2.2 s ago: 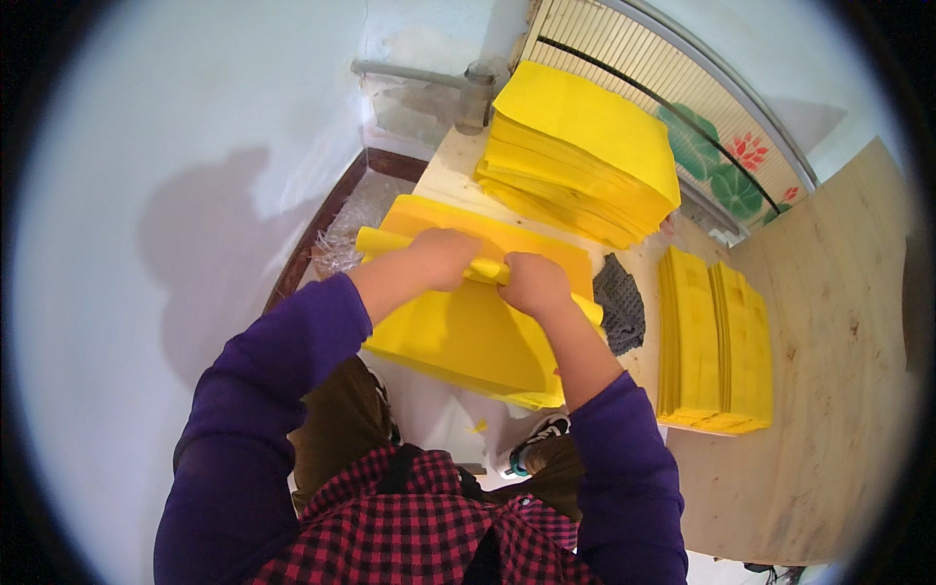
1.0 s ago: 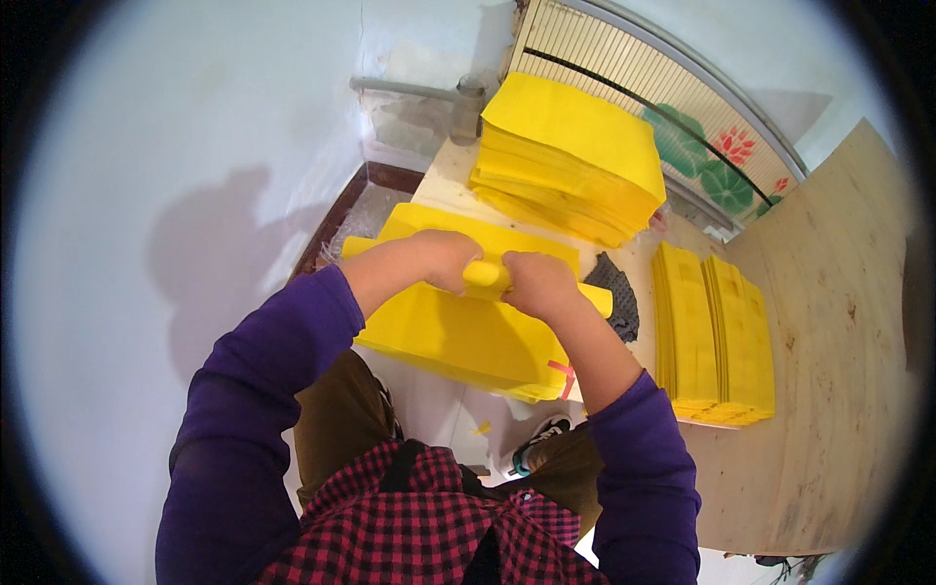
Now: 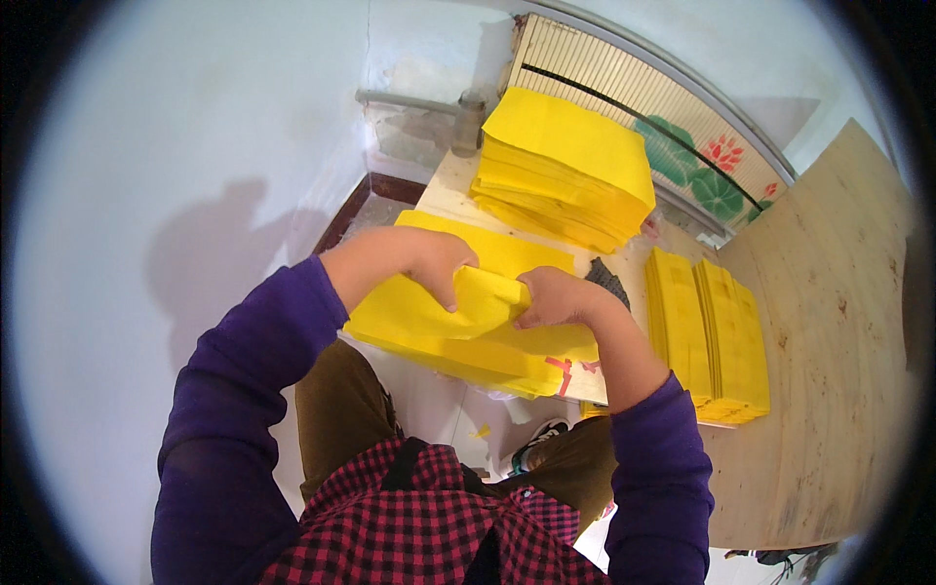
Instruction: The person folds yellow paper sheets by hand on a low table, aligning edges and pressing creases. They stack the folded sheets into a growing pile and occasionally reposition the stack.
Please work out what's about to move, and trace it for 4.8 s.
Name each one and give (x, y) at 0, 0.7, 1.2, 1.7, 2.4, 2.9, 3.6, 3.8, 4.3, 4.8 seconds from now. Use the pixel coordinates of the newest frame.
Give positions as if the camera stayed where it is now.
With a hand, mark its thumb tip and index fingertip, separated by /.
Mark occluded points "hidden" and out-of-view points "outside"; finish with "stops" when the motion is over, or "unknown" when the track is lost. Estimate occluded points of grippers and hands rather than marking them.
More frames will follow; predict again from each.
bunch of yellow-orange paper sheets: (490, 291) (493, 289) (488, 296) (494, 292) (494, 285) (498, 291) (492, 287) (492, 290) (478, 269) (473, 270)
left hand: (449, 303)/(466, 280) (443, 298)/(458, 284) (438, 310)/(452, 300) (444, 311)/(454, 296) (438, 294)/(452, 281) (447, 281)/(459, 267) (438, 296)/(446, 288) (436, 285)/(449, 271) (430, 268)/(438, 256) (430, 273)/(444, 255)
right hand: (522, 328)/(517, 301) (519, 312)/(526, 285) (527, 335)/(525, 292) (540, 323)/(543, 291) (550, 304)/(549, 283) (543, 337)/(536, 317) (548, 309)/(546, 289) (539, 315)/(534, 293) (516, 291)/(515, 269) (509, 295)/(511, 279)

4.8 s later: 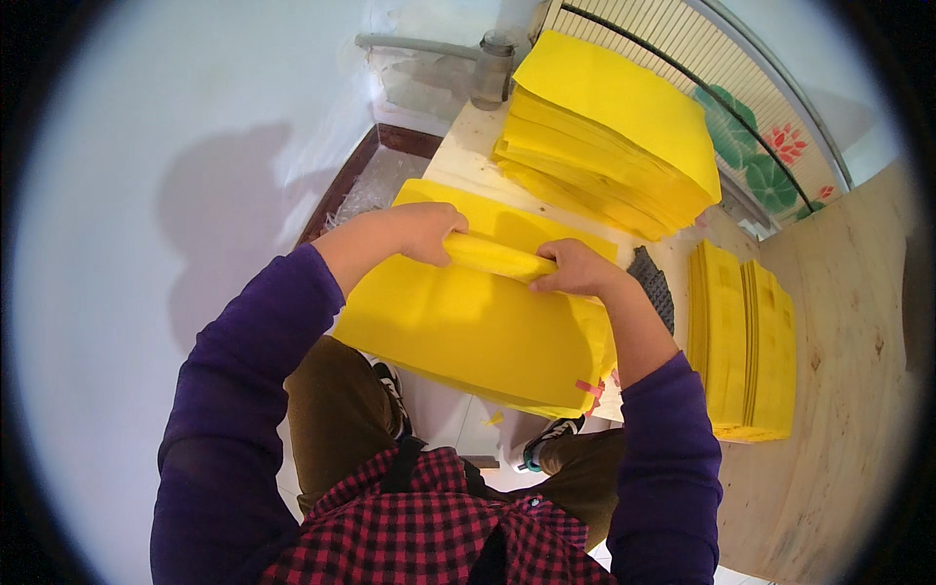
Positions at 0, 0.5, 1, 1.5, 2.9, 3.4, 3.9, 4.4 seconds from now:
bunch of yellow-orange paper sheets: (494, 256) (495, 249) (497, 243) (478, 251) (480, 309) (489, 300) (500, 291) (496, 295)
left hand: (441, 259)/(459, 234) (447, 260)/(467, 222) (461, 222)/(459, 218) (463, 213)/(460, 211) (471, 212)/(469, 200) (467, 200)/(462, 187) (469, 193)/(464, 185) (475, 200)/(474, 187)
right hand: (536, 290)/(540, 267) (533, 279)/(536, 244) (540, 251)/(552, 218) (507, 289)/(516, 262) (542, 441)/(557, 420) (558, 454)/(564, 444) (554, 459)/(560, 449) (546, 463)/(551, 453)

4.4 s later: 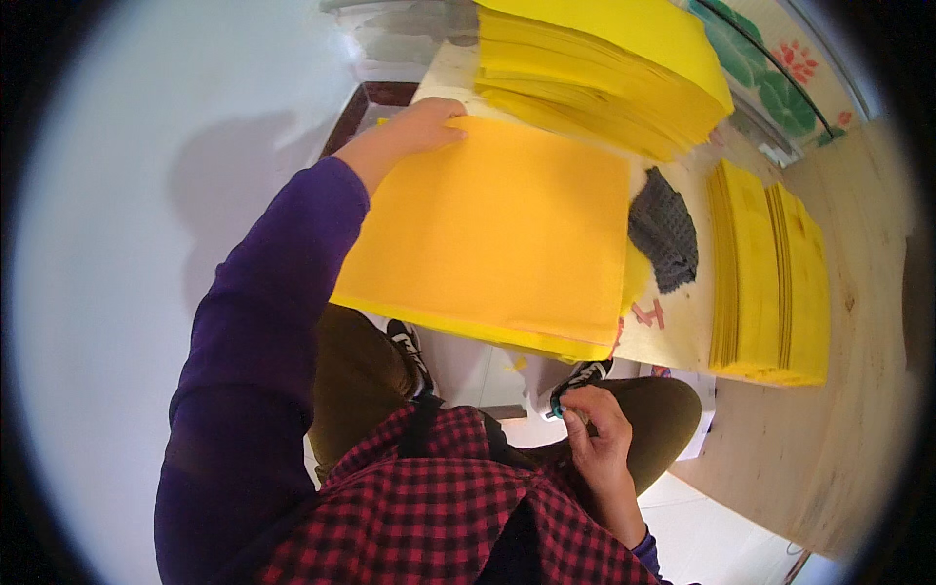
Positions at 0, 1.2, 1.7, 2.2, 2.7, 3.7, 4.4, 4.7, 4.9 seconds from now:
bunch of yellow-orange paper sheets: (494, 231) (477, 227) (477, 225) (479, 221) (487, 211) (492, 199) stops
left hand: (463, 136)/(461, 123) (351, 153)/(355, 140) (367, 206)/(368, 203) (389, 194)/(395, 187) (403, 195)/(411, 183) (400, 207)/(410, 194) (396, 216)/(404, 204) (388, 216)/(401, 207) (367, 210)/(379, 202)
right hand: (563, 413)/(568, 402) (583, 393)/(585, 380) (577, 261)/(578, 246) (574, 254)/(581, 238) (578, 251)/(585, 239) (575, 260)/(580, 242) (582, 252)/(584, 241) (585, 256)/(585, 242) (591, 256)/(591, 238)

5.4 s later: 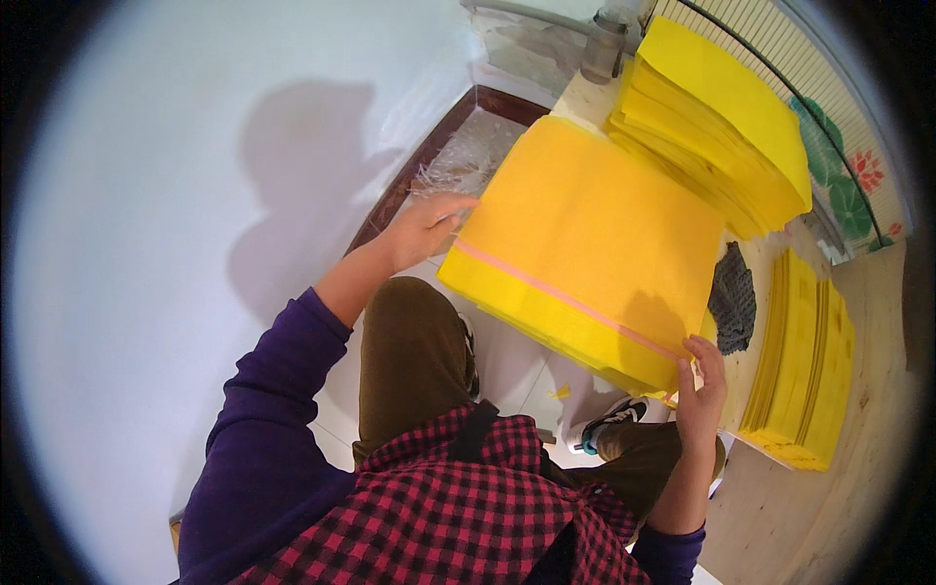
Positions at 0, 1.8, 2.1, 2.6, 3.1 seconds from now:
left hand: (455, 221)/(475, 207) (458, 240)/(464, 233) (454, 240)/(460, 235) (457, 271)/(472, 241) (509, 330)/(536, 286)
right hand: (684, 363)/(689, 345) (661, 396)/(667, 379) (657, 397)/(664, 378) (669, 416)/(670, 407) (654, 397)/(667, 374)

